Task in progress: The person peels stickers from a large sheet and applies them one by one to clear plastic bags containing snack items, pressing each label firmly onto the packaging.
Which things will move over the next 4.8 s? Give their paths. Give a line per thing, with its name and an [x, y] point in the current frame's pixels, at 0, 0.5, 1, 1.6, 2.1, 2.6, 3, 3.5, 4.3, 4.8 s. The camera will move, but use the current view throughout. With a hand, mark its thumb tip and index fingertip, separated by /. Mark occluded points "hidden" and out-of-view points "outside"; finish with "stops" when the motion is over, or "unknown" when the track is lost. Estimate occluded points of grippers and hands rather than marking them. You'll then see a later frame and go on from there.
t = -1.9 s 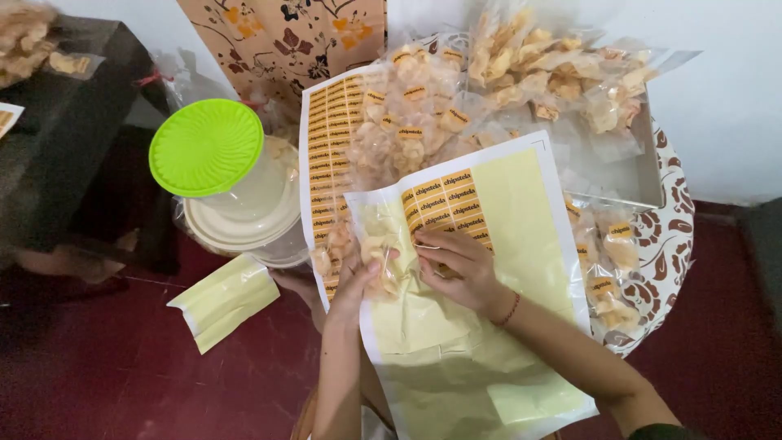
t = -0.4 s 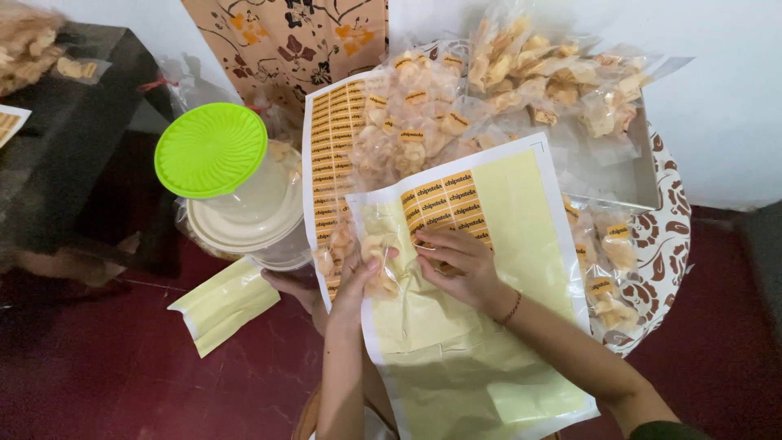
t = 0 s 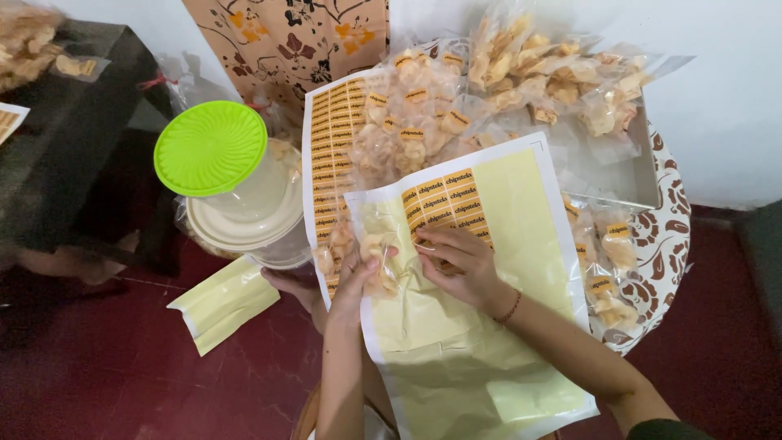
left hand: [375, 255]/[384, 242] [380, 258]/[390, 245] [380, 259]/[394, 249] [388, 261]/[397, 254] [387, 261]/[398, 251] [386, 265]/[395, 254] [391, 259]/[398, 249] [373, 262]/[387, 249] [377, 261]/[384, 242] [382, 263]/[393, 246]
right hand: [419, 254]/[414, 249] [422, 254]/[417, 244] [419, 260]/[419, 245] [419, 262]/[419, 247] [420, 262]/[420, 256] [419, 253]/[418, 248] [422, 248]/[424, 248] [422, 266]/[429, 273] [419, 260]/[416, 246] [422, 254]/[427, 254]

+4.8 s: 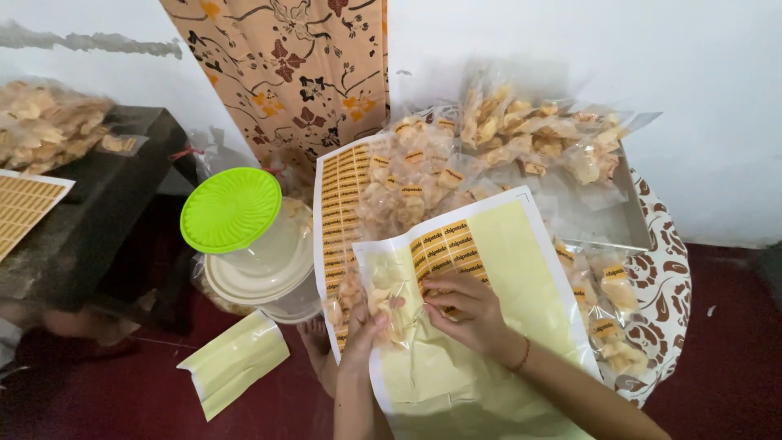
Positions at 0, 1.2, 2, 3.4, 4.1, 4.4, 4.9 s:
small clear bag of chips: [389, 313] [386, 309] [367, 309] [395, 291] [381, 291] [392, 289] [383, 297]
left hand: [386, 313]/[398, 296] [386, 310]/[398, 298] [376, 307]/[378, 297] [417, 299]/[411, 272] [398, 299]/[412, 299] [407, 298]/[414, 294] [396, 293]/[406, 292]
right hand: [423, 303]/[427, 303] [435, 291]/[435, 294] [443, 282]/[441, 283] [438, 299]/[438, 290] [443, 286]/[463, 243] [443, 292]/[448, 251] [454, 276]/[459, 247]

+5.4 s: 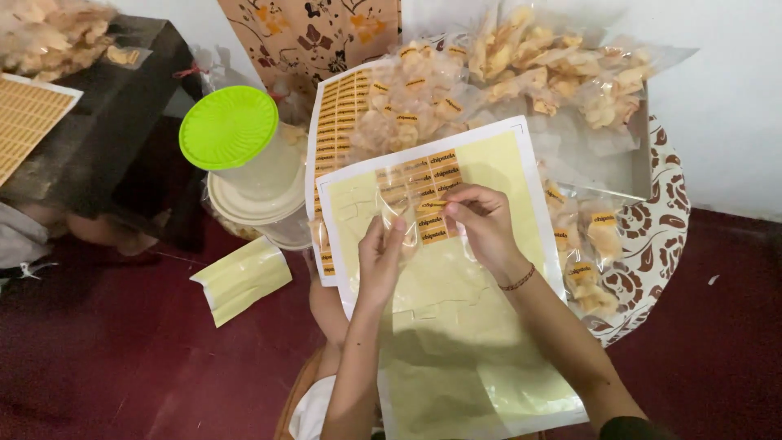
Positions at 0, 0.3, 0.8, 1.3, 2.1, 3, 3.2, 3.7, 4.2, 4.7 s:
small clear bag of chips: [398, 220] [411, 222] [418, 227] [414, 233] [412, 230] [404, 235] [406, 236] [405, 240] [412, 243] [414, 244]
orange chipstela sticker: [433, 205] [423, 210] [420, 216] [417, 221] [414, 219] [404, 224] [403, 224] [401, 229] [415, 234] [412, 235]
left hand: [392, 227]/[397, 218] [398, 220]/[401, 206] [414, 227]/[412, 207] [409, 234]/[407, 213] [407, 227]/[411, 203] [386, 217]/[397, 210] [386, 214]/[399, 212] [384, 218]/[397, 212] [401, 228]/[406, 221] [400, 228]/[409, 227]
right hand: [446, 206]/[449, 199] [435, 209]/[438, 203] [427, 217]/[431, 198] [421, 225]/[428, 202] [419, 226]/[423, 204] [435, 215]/[432, 201] [422, 228]/[421, 217] [421, 227]/[420, 235] [410, 248]/[417, 229] [416, 234]/[422, 226]

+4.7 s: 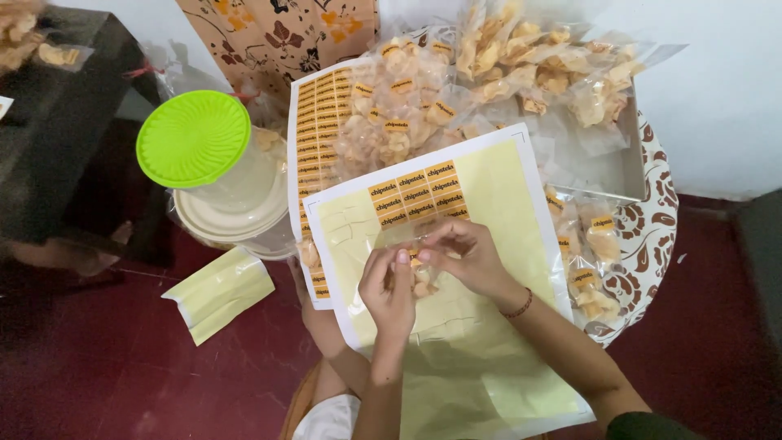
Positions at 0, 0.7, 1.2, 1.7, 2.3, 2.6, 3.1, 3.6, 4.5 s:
small clear bag of chips: [418, 266] [416, 270] [414, 272] [413, 264] [413, 261] [415, 260] [433, 234] [431, 204] [422, 104]
orange chipstela sticker: [414, 257] [414, 256] [412, 258] [411, 254] [412, 250] [414, 248] [436, 224] [431, 186] [425, 85]
left hand: [402, 252]/[412, 250] [395, 252]/[399, 244] [393, 254]/[399, 245] [304, 258]/[287, 254] [320, 253]/[330, 251] [309, 257]/[321, 291] [307, 271]/[325, 263] [420, 235]/[410, 213] [416, 118]/[406, 115]
right hand: [418, 255]/[423, 245] [423, 248]/[421, 246] [424, 252]/[419, 248] [423, 248]/[422, 244] [425, 244]/[421, 237] [428, 242]/[423, 234] [454, 218]/[452, 224] [447, 208]/[443, 173] [446, 188]/[443, 162]

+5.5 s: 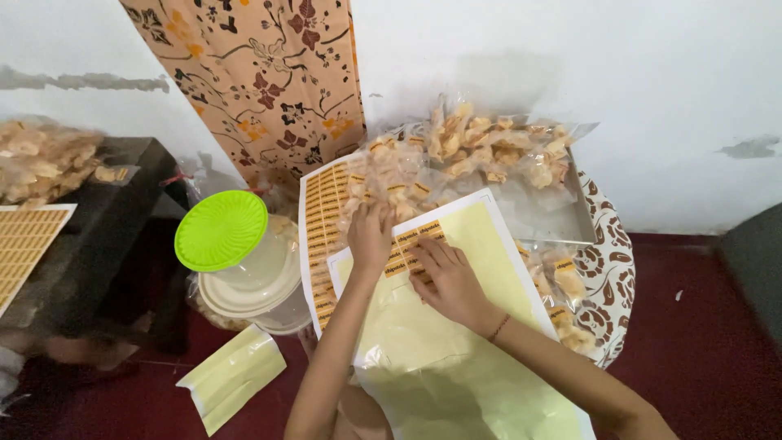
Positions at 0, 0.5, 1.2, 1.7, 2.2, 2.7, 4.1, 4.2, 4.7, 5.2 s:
small clear bag of chips: [539, 174] [539, 174] [539, 174] [539, 174] [539, 174] [539, 174] [446, 366] [418, 365] [349, 341] [360, 348]
left hand: [389, 216]/[388, 213] [433, 255]/[424, 224] [449, 265]/[441, 233] [499, 272]/[494, 238] [565, 275]/[558, 235] [571, 272]/[573, 236] [462, 365]/[457, 338] [431, 359]/[434, 358] [357, 325]/[360, 330] [359, 327]/[364, 328]
right hand: [412, 277]/[410, 252] [419, 267]/[411, 221] [440, 256]/[433, 222] [483, 257]/[476, 221] [544, 215]/[536, 205] [551, 222]/[547, 220] [447, 345]/[430, 331] [422, 332]/[410, 324] [391, 300]/[386, 284] [388, 308]/[388, 282]

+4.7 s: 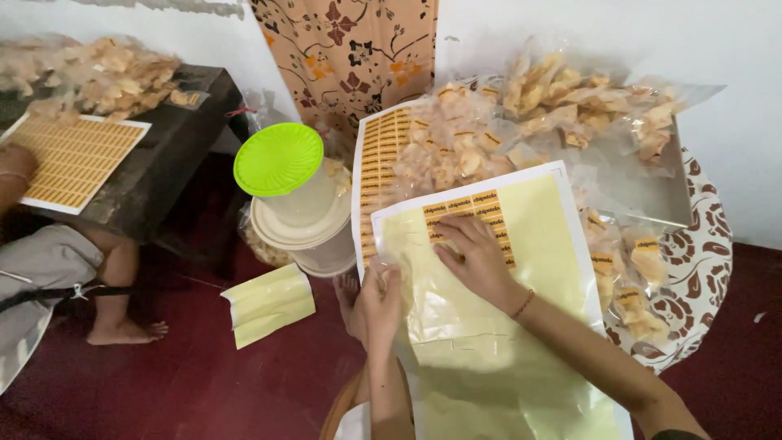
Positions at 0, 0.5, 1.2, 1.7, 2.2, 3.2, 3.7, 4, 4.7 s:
small clear bag of chips: [384, 287] [395, 292] [390, 293] [400, 284] [407, 278] [394, 286] [404, 286] stops
left hand: [397, 267]/[398, 273] [399, 267]/[404, 270] [395, 275]/[396, 273] [405, 261]/[404, 273] [405, 247]/[407, 251] [407, 257]/[404, 254] [433, 253]/[421, 254] [423, 254]/[416, 256] [419, 258]/[409, 258]
right hand: [436, 247]/[433, 229] [432, 254]/[436, 227] [433, 255]/[431, 232] [431, 262]/[423, 251] [430, 260]/[419, 242] [432, 256]/[431, 237] [429, 257]/[428, 253] [433, 250]/[427, 243] [432, 251]/[434, 233]

